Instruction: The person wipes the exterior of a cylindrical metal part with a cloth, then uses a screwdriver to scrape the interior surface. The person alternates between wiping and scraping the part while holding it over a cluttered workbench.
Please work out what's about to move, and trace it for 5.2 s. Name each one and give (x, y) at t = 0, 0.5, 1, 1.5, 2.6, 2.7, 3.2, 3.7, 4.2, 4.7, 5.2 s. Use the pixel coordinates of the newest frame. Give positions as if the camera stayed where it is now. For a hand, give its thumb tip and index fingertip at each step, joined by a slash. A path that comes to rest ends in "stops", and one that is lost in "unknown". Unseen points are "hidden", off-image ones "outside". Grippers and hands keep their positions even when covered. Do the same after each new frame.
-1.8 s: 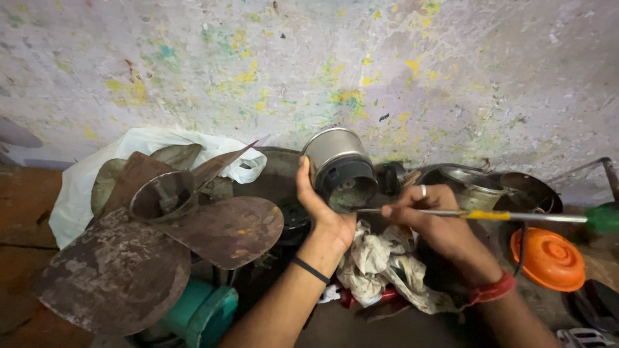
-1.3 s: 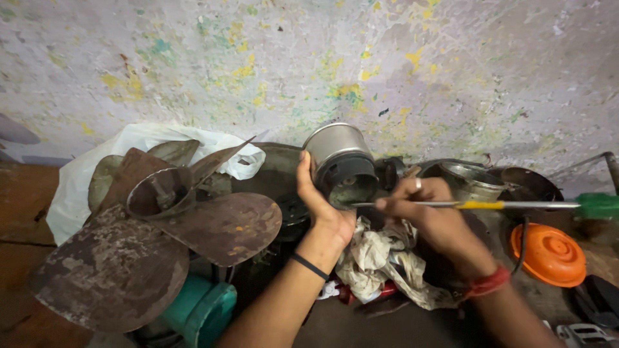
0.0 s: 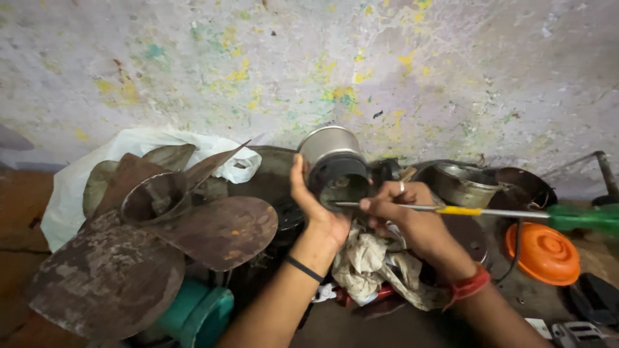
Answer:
steel mixer jar with black base: (336, 167) (350, 157) (338, 159) (337, 164) (338, 164) (339, 164) (338, 162) (337, 165) (338, 166) (336, 163) (328, 159)
long green-handled screwdriver: (461, 211) (497, 210) (472, 228) (465, 212) (457, 219) (473, 206) (454, 216) (459, 212) (467, 208) (445, 227) (435, 262)
left hand: (296, 155)/(343, 151) (310, 147)/(338, 144) (301, 146)/(354, 149) (300, 153)/(351, 156) (299, 153)/(355, 156) (299, 156)/(354, 159) (299, 152)/(357, 159) (298, 151)/(357, 160) (300, 154)/(360, 163) (298, 152)/(357, 160) (296, 152)/(324, 149)
right hand: (373, 203)/(381, 213) (392, 197)/(403, 208) (376, 206)/(387, 217) (363, 202)/(375, 217) (365, 203)/(375, 215) (366, 201)/(378, 215) (370, 200)/(378, 211) (368, 199)/(379, 213) (367, 198)/(373, 213) (367, 198)/(373, 213) (370, 201)/(377, 199)

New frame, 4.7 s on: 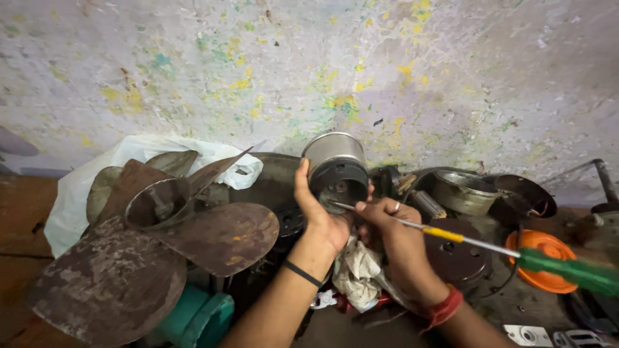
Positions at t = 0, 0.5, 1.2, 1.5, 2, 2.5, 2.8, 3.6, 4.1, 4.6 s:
long green-handled screwdriver: (444, 234) (434, 269) (449, 250) (455, 252) (457, 240) (471, 215) (458, 221) (457, 227) (466, 221) (479, 213)
left hand: (299, 160)/(357, 168) (297, 160)/(325, 157) (297, 165)/(316, 158) (294, 166)/(316, 159) (296, 162)/(330, 155) (303, 164)/(336, 160) (300, 161)/(348, 161) (300, 161)/(349, 162) (303, 161)/(359, 166) (307, 165)/(361, 167)
right hand: (367, 206)/(373, 220) (370, 208)/(377, 207) (370, 214)/(373, 216) (365, 220)/(372, 230) (366, 214)/(379, 226) (377, 213)/(387, 224) (371, 216)/(381, 225) (372, 219)/(380, 227) (372, 219)/(380, 227) (375, 216)/(385, 224)

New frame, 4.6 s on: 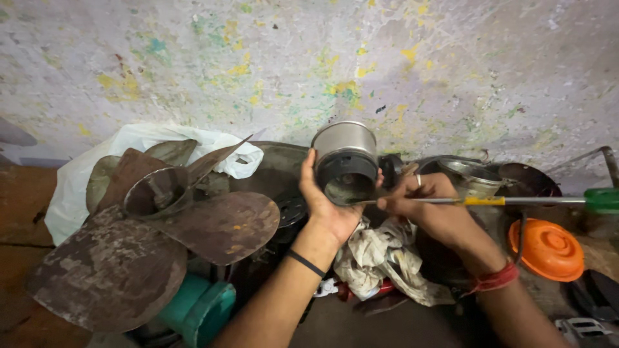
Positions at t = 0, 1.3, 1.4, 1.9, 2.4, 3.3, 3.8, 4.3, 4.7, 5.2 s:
steel mixer jar with black base: (345, 162) (345, 162) (342, 163) (341, 163) (341, 163) (324, 147) (318, 148) (319, 145) (314, 146) (312, 145)
long green-handled screwdriver: (485, 201) (467, 208) (454, 218) (450, 220) (468, 218) (546, 225) (408, 165) (380, 192) stops
dirty white cloth: (381, 259) (381, 259) (381, 259) (381, 259) (381, 259) (381, 259) (381, 259) (364, 266) (364, 237) (352, 214)
left hand: (307, 154)/(362, 155) (305, 155)/(363, 158) (303, 155)/(368, 159) (301, 157)/(366, 162) (303, 152)/(366, 154) (283, 143)/(326, 139) (274, 147)/(337, 138) (277, 143)/(315, 133) (271, 144)/(309, 134) (270, 145)/(312, 136)
right hand: (377, 205)/(387, 212) (368, 201)/(378, 212) (367, 199)/(376, 209) (366, 198)/(375, 209) (365, 202)/(377, 216) (512, 174)/(491, 173) (445, 184)/(448, 176) (373, 258)/(368, 238) (375, 233)/(359, 212) (350, 221)/(357, 194)

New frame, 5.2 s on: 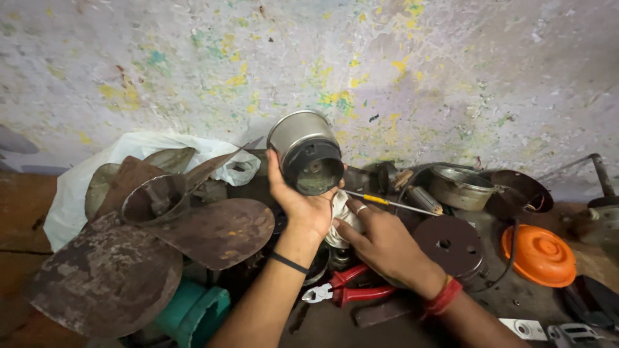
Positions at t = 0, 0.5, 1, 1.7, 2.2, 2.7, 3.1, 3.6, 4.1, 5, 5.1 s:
steel mixer jar with black base: (306, 154) (308, 154) (346, 160) (341, 159) (340, 157) (331, 154) (325, 151) (309, 139) (300, 136) (310, 145) (310, 147)
dirty white cloth: (343, 220) (363, 213) (342, 216) (364, 212) (351, 206) (351, 196) (411, 173) (530, 148) (379, 189) (387, 210) (387, 210)
left hand: (265, 154)/(306, 145) (266, 152)/(307, 142) (317, 153)/(344, 156) (314, 154)/(340, 155) (309, 152)/(341, 154) (303, 149)/(324, 147) (293, 146)/(318, 138) (273, 146)/(301, 131) (266, 146)/(289, 126) (271, 146)/(309, 134) (270, 148)/(307, 135)
right hand: (342, 227)/(350, 201) (370, 211)/(372, 204) (351, 224)/(343, 202) (372, 201)/(366, 186) (362, 196)/(359, 179) (364, 215)/(364, 183) (430, 174)/(434, 154) (522, 168)/(565, 143) (404, 197)/(397, 174) (339, 271)/(330, 272) (349, 247)/(343, 247)

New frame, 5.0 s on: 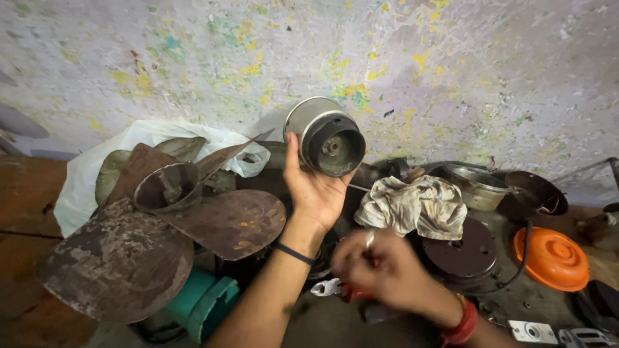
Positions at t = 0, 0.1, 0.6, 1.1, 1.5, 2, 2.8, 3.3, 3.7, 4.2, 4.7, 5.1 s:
steel mixer jar with black base: (325, 136) (325, 138) (329, 135) (325, 141) (342, 150) (348, 155) (348, 151) (345, 149) (349, 151) (350, 151) (354, 154) (344, 149)
brown sandpaper strip: (381, 313) (381, 313) (369, 310) (374, 237) (396, 178) (354, 189) (371, 179) (363, 184) hidden hidden hidden (360, 188)
left hand: (286, 135)/(324, 125) (285, 138)/(322, 126) (297, 132)/(324, 122) (284, 138)/(343, 133) (304, 151)/(351, 143) (309, 147)/(363, 148) (307, 149)/(345, 145) (317, 143)/(336, 139) (322, 145)/(342, 143) (320, 147)/(344, 144) (327, 147)/(346, 148) (320, 143)/(343, 140)
right hand: (351, 265)/(342, 265) (362, 241)/(356, 241) (390, 330)/(381, 310) (380, 222)/(371, 221) (387, 195)/(390, 180) (365, 211)/(365, 191) (376, 204)/(369, 174) (367, 215)/(358, 182) (367, 212)/(358, 188) (377, 211)/(370, 184) (361, 205)/(359, 189) (356, 201)/(345, 195)

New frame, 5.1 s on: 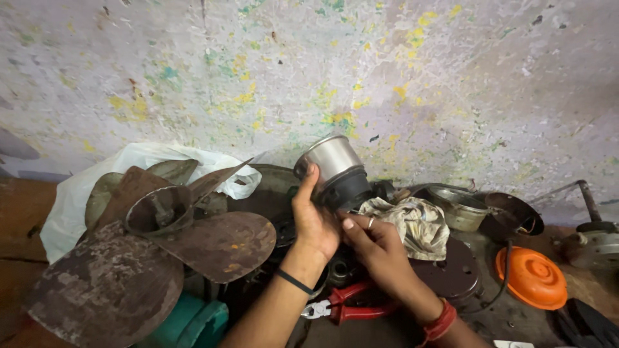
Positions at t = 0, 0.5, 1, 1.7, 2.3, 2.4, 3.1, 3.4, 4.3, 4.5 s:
steel mixer jar with black base: (334, 173) (333, 173) (335, 173) (325, 166) (318, 161) (315, 163) (321, 166) (316, 164) (328, 176) (327, 176)
long green-handled screwdriver: (351, 211) (351, 211) (351, 211) (351, 211) (351, 211) (351, 211) (374, 215) (378, 196) (517, 214) (467, 214)
dirty white cloth: (411, 224) (411, 224) (411, 224) (411, 224) (356, 225) (339, 280) (341, 289) stops
brown sandpaper strip: (348, 212) (344, 211) (343, 224) (339, 246) (368, 302) stops
left hand: (310, 168)/(333, 164) (312, 169)/(333, 167) (313, 169)/(329, 164) (295, 167)/(312, 154) (295, 162)/(318, 158) (290, 161)/(310, 149) (292, 162)/(319, 153) (278, 164)/(320, 153) (301, 169)/(327, 164) (301, 168)/(330, 166)
right hand: (346, 223)/(336, 217) (345, 227)/(339, 210) (354, 234)/(347, 212) (351, 255)/(340, 243) (377, 233)/(378, 224) (351, 271)/(350, 260) (407, 225)/(418, 222) (412, 208)/(417, 207) (440, 207)/(425, 206) (404, 209)/(393, 206)

